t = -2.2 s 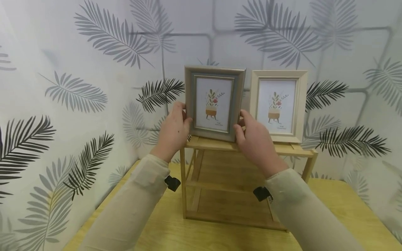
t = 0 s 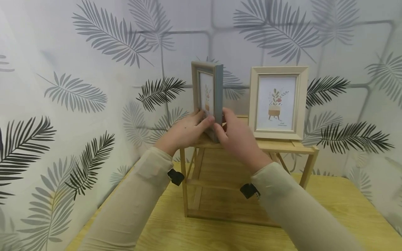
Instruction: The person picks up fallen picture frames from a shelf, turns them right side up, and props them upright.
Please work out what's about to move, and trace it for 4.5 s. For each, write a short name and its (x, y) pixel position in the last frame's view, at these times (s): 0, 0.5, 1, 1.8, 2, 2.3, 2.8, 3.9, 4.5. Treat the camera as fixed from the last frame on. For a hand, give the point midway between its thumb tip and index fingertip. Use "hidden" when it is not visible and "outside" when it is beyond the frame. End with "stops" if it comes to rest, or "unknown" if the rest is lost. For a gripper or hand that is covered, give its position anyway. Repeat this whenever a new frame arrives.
left hand: (209, 113) (211, 114) (214, 124) (206, 132) stops
right hand: (215, 118) (210, 119) (210, 120) (210, 121) (212, 119) (215, 112) (213, 106) stops

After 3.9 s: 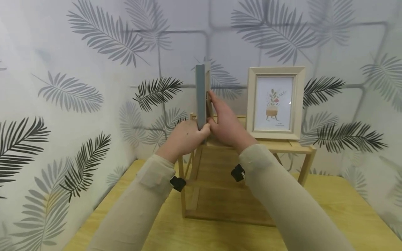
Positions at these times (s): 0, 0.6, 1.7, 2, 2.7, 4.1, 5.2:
gray-blue picture frame: (203, 102) (203, 103) (203, 102) (203, 102) (203, 102) (205, 103) (212, 103)
left hand: (204, 132) (205, 132) (205, 132) (204, 133) (205, 133) (208, 132) (208, 115)
right hand: (209, 105) (211, 105) (218, 101) (218, 101) (217, 100) (207, 119) (214, 122)

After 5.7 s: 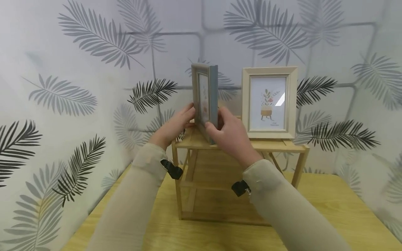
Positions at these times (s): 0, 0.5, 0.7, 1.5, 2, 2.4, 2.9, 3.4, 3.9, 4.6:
gray-blue picture frame: (205, 103) (208, 102) (208, 102) (210, 101) (211, 100) (209, 100) (205, 100) (207, 100) (209, 100) (214, 100)
left hand: (196, 107) (200, 108) (200, 109) (197, 111) (196, 111) (193, 114) (188, 116) (188, 116) (189, 118) (191, 119)
right hand: (208, 119) (209, 117) (210, 117) (218, 116) (223, 117) (222, 116) (225, 109) (228, 114) (232, 114) (236, 111)

